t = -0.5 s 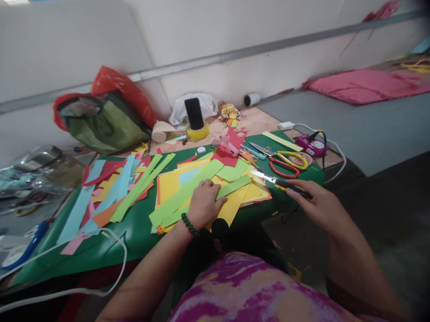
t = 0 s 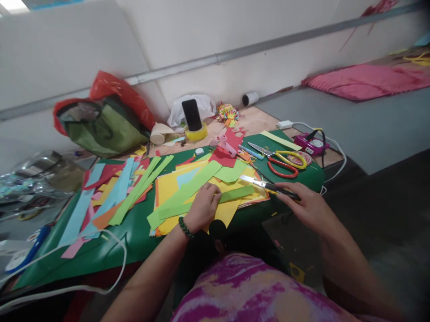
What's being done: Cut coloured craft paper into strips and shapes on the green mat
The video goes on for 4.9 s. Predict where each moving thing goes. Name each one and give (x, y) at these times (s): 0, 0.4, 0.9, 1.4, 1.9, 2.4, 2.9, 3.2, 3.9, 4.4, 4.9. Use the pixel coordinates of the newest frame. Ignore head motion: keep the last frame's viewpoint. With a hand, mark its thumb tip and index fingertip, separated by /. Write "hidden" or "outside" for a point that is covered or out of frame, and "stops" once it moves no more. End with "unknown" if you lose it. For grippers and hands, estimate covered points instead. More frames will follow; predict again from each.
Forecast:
yellow and black utility knife: (270, 187) (261, 192) (266, 203) (256, 207) (253, 211) (246, 208) (247, 211) (243, 212) (260, 199) (243, 206) (244, 204)
narrow folded green paper strip: (223, 197) (223, 198) (225, 198) (227, 201) (228, 201) (214, 202) (215, 202) (215, 202) stops
left hand: (219, 193)/(220, 198) (219, 193)/(220, 199) (219, 194)/(222, 198) (223, 203)/(227, 187) (225, 203)/(228, 187) (217, 232)/(212, 198) (221, 239)/(213, 198) (221, 239)/(213, 197) (213, 219)/(209, 193) (214, 234)/(206, 200) (213, 236)/(206, 200)
right hand: (278, 193)/(273, 186) (273, 196)/(268, 189) (267, 205)/(260, 197) (258, 210)/(250, 205) (257, 214)/(247, 207) (252, 213)/(244, 206) (253, 214)/(244, 208) (251, 215)/(243, 210) (265, 205)/(260, 198) (248, 210)/(242, 204) (249, 208)/(242, 202)

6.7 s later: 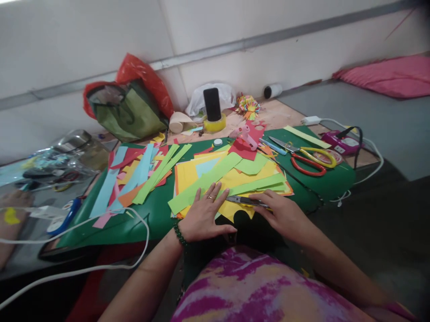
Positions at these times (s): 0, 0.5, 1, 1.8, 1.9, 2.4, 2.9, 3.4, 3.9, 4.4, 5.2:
yellow and black utility knife: (249, 201) (246, 202) (237, 207) (225, 209) (225, 210) (215, 212) (213, 218) (292, 164) (283, 160) (282, 166) (282, 166)
narrow folded green paper strip: (232, 191) (231, 192) (232, 193) (232, 191) (234, 191) (233, 193) (231, 191) (235, 192) (230, 187) (207, 180) (196, 207)
right hand: (255, 205)/(246, 199) (254, 206)/(247, 200) (248, 211)/(240, 205) (239, 213)/(232, 206) (238, 213)/(231, 207) (228, 215)/(222, 210) (229, 219)/(221, 214) (294, 174)/(291, 164) (285, 165)/(285, 159) (283, 167)/(283, 159) (212, 201)/(214, 202)

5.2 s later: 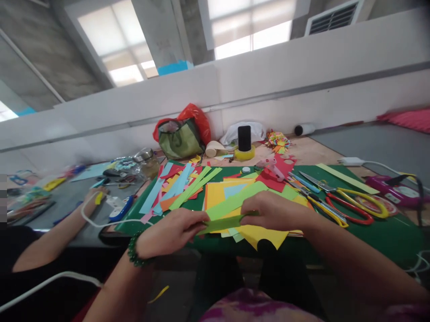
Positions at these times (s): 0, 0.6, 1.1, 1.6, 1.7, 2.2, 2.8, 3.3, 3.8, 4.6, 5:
narrow folded green paper strip: (223, 224) (208, 186) (196, 190) stops
wide green paper strip: (232, 204) (232, 206) (230, 205) (239, 216) (239, 215) (237, 214) (238, 212) (237, 209) (229, 212) (225, 212) (221, 208)
left hand: (205, 225)/(204, 233) (209, 196)/(207, 191) (220, 212)/(224, 215) (220, 221)/(224, 224) (218, 219)/(220, 223) (214, 214)/(211, 214) (207, 210)/(208, 213) (205, 208)/(206, 208) (208, 210)/(210, 213) (211, 208)/(210, 211) (195, 204)/(193, 207)
right hand: (241, 220)/(243, 221) (248, 206)/(240, 202) (244, 209)/(238, 205) (262, 219)/(255, 220) (262, 216)/(258, 220) (261, 213)/(262, 210) (267, 211)/(272, 214) (266, 211)/(271, 212) (232, 219)/(227, 203) (229, 215)/(234, 219) (253, 211)/(255, 215)

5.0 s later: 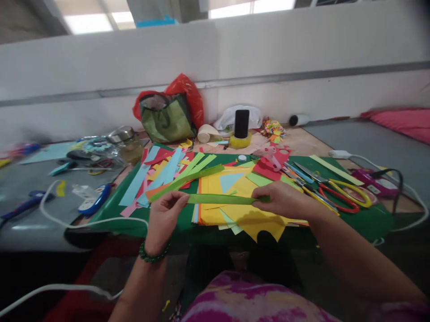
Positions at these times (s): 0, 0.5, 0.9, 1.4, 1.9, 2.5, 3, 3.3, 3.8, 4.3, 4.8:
wide green paper strip: (220, 199) (230, 194) (232, 194) (241, 195) (240, 199) (241, 201) (245, 200) (247, 200) (247, 201) (221, 200) (239, 200)
left hand: (191, 195)/(187, 199) (186, 195)/(180, 198) (187, 197)/(180, 200) (196, 196)/(190, 203) (200, 200)/(198, 205) (202, 204)/(215, 199) (229, 220)/(232, 205) (239, 230)/(244, 202) (234, 236)/(239, 203) (277, 228)/(256, 197) (296, 250)/(261, 201)
right hand: (254, 203)/(254, 206) (276, 190)/(278, 187) (283, 187)/(283, 182) (290, 188)/(293, 192) (279, 194)/(283, 198) (277, 198)/(276, 193) (277, 198)/(273, 189) (277, 197)/(272, 188) (277, 197)/(272, 188) (276, 197)/(271, 185) (276, 197)/(271, 184)

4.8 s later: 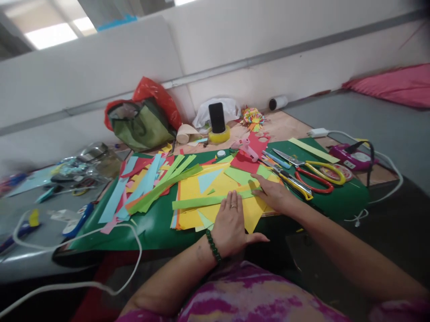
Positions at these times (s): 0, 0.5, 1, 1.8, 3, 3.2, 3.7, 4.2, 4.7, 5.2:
yellow and black utility knife: (291, 181) (291, 181) (291, 181) (291, 181) (291, 181) (291, 178) (323, 181) (289, 202) (292, 205) (289, 209)
wide green paper strip: (216, 199) (219, 200) (219, 199) (220, 198) (215, 200) (225, 199) (205, 203) (208, 199) (211, 197) (212, 198)
left hand: (271, 241)/(239, 196) (210, 240)/(191, 207) (202, 235)/(191, 208) (204, 236)/(191, 209) (187, 224)/(186, 207) (227, 213)/(223, 200) (241, 202)/(239, 196) (240, 202)/(241, 198) (242, 199)/(243, 201) (242, 199)/(244, 203)
right hand: (254, 190)/(250, 177) (255, 190)/(252, 176) (240, 200)/(231, 197) (214, 212)/(214, 214) (292, 183)/(295, 177) (290, 183)/(298, 179) (324, 193)/(325, 186) (306, 215)/(301, 207) (310, 219)/(303, 208) (307, 220)/(298, 210)

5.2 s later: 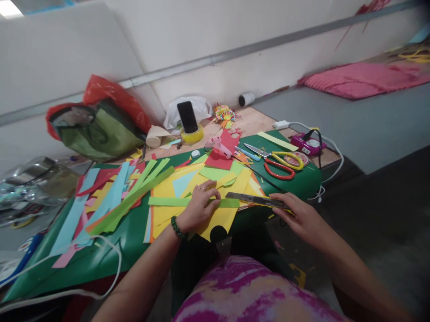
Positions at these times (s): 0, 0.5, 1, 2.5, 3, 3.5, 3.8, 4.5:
yellow and black utility knife: (259, 200) (268, 200) (258, 206) (254, 209) (248, 209) (244, 210) (248, 204) (244, 207)
wide green paper strip: (188, 202) (189, 202) (189, 202) (177, 207) (178, 207) (179, 208) (189, 205) hidden
left hand: (217, 198)/(220, 202) (217, 198)/(219, 201) (222, 202)/(228, 188) (217, 218)/(217, 194) unknown
right hand: (275, 208)/(268, 199) (281, 208)/(274, 200) (270, 211)/(261, 203) (262, 214)/(255, 206) (258, 214)/(251, 206) (254, 213)/(248, 207) (258, 210)/(252, 203) (253, 212)/(247, 205)

